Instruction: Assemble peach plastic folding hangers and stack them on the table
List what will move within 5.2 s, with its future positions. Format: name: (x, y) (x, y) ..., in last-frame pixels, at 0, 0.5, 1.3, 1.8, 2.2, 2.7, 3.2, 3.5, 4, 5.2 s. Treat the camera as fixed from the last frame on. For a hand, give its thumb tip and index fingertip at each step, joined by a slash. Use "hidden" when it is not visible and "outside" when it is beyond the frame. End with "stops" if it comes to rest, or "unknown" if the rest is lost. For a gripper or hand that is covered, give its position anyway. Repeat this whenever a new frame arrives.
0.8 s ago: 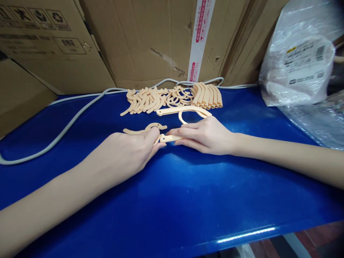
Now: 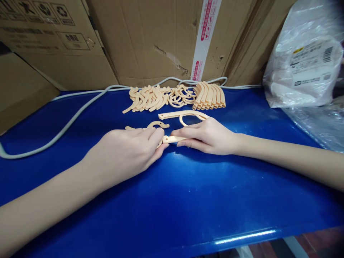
peach plastic folding hanger: (189, 123) (189, 122) (189, 122) (189, 123) (189, 121) (183, 112) (187, 123) (185, 125) stops
small peach hanger clip: (160, 144) (159, 146) (158, 149) (158, 145) (158, 141) (151, 136) (132, 130) (120, 127) (177, 136) (186, 142)
left hand: (164, 144)/(150, 148) (165, 145)/(151, 150) (164, 145)/(150, 152) (164, 146)/(152, 151) (161, 140)/(150, 142) (156, 131)/(146, 140) (158, 151)/(151, 156) (153, 160)/(151, 163) (161, 147)/(171, 149) (175, 162)/(176, 153)
right hand: (180, 145)/(168, 136) (181, 146)/(167, 139) (180, 147)/(168, 140) (180, 146)/(168, 140) (179, 141)/(171, 132) (191, 108)/(185, 110) (186, 110)/(180, 116) (186, 114)/(179, 115) stops

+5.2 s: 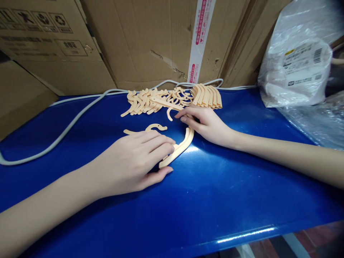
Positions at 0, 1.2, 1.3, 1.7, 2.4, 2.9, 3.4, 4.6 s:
peach plastic folding hanger: (181, 128) (175, 137) (175, 137) (176, 138) (195, 162) (178, 167) (158, 156) (168, 142)
small peach hanger clip: (146, 130) (146, 130) (146, 130) (146, 130) (146, 130) (172, 112) hidden (195, 136)
left hand: (171, 163)/(172, 155) (168, 160)/(175, 159) (167, 160)/(175, 157) (167, 160)/(179, 155) (167, 178)/(198, 173) (167, 150)/(161, 149) (159, 147)/(162, 145) (172, 154)/(168, 155)
right hand: (183, 118)/(175, 119) (183, 126)/(174, 133) (183, 127)/(174, 133) (182, 129)/(173, 135) (165, 130)/(164, 124) (182, 96)/(183, 98) (192, 136)/(186, 135) (195, 140)/(191, 144)

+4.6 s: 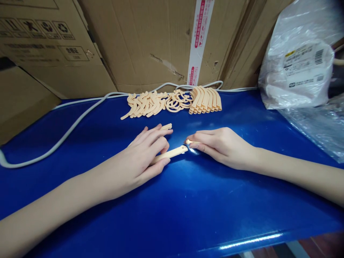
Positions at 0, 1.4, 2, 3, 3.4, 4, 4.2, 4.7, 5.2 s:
small peach hanger clip: (190, 143) (190, 141) (192, 141) (191, 146) (189, 149) (190, 150) (190, 147) (192, 149) (190, 153)
left hand: (168, 159)/(164, 160) (168, 158)/(163, 159) (169, 158)/(163, 161) (169, 159)/(165, 160) (169, 162)/(172, 159) (168, 161)/(173, 156) (167, 160)/(173, 153) (168, 162)/(171, 159) (168, 162)/(173, 157)
right hand: (191, 145)/(188, 149) (180, 149)/(186, 146) (183, 148)/(186, 150) (182, 149)/(190, 155) (184, 155)/(192, 155) (184, 152)/(194, 154) (181, 150)/(196, 156) (184, 152)/(196, 154) (184, 153)/(193, 150)

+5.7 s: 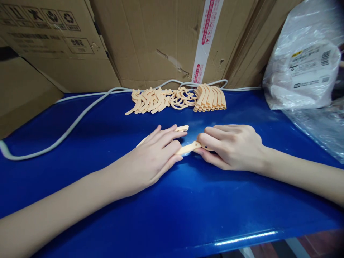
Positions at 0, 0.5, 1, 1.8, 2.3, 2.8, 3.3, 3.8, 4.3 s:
peach plastic folding hanger: (180, 145) (180, 147) (166, 154) (167, 144) (167, 152) (166, 153) (166, 148) (172, 156) (176, 159)
small peach hanger clip: (207, 148) (208, 151) (212, 166) (202, 128) (183, 153) (175, 162) (177, 162) stops
left hand: (180, 157)/(182, 155) (180, 158)/(179, 159) (169, 142)/(171, 133) (169, 139)/(170, 125) (168, 138)/(170, 126) (169, 139)/(168, 128) (172, 144)/(170, 132) (177, 148)/(179, 142) (173, 146)/(182, 147)
right hand: (195, 149)/(205, 147) (195, 151)/(204, 149) (200, 181)/(211, 167) (197, 152)/(197, 139) (201, 175)/(193, 171) (202, 175)/(183, 175) (200, 164)/(182, 165) (201, 154)/(184, 155) (201, 150)/(188, 153)

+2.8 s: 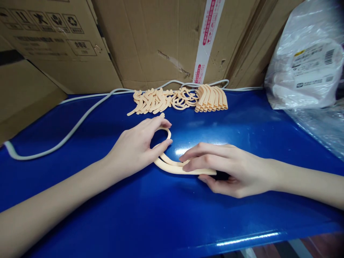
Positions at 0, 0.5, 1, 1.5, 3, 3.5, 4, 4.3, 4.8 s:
peach plastic folding hanger: (168, 154) (168, 149) (174, 156) (177, 160) (182, 151) (147, 128) (146, 124) stops
small peach hanger clip: (177, 163) (178, 163) (179, 163) (180, 163) (167, 153) (131, 131) (131, 127) stops
left hand: (171, 140)/(170, 129) (174, 145)/(172, 133) (178, 148)/(180, 143) (175, 147)/(184, 148) (173, 162)/(180, 138) (145, 135)/(143, 121) (148, 130)/(144, 116) (148, 129)/(144, 116) (143, 129)/(146, 114)
right hand: (204, 176)/(185, 176) (202, 165)/(184, 166) (202, 155)/(186, 155) (203, 151)/(189, 154) (197, 180)/(186, 131) (202, 167)/(189, 131) (202, 166)/(189, 134) stops

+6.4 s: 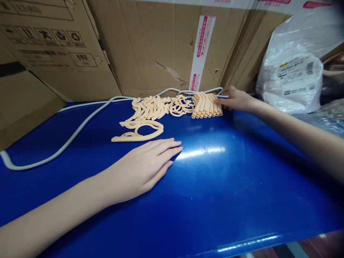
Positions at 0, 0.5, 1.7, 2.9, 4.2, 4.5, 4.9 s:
pair of peach hanger arms: (218, 104) (220, 104) (191, 157) stops
left hand: (170, 163)/(183, 152) (170, 163)/(181, 152) (176, 163)/(173, 160) (181, 167)/(180, 158) (172, 160)/(175, 157) stops
right hand: (213, 101)/(222, 94) (213, 100)/(219, 95) (198, 163)/(195, 158) (201, 164)/(197, 158) (173, 112)/(176, 115) (178, 117)/(179, 120) (175, 111)/(175, 113)

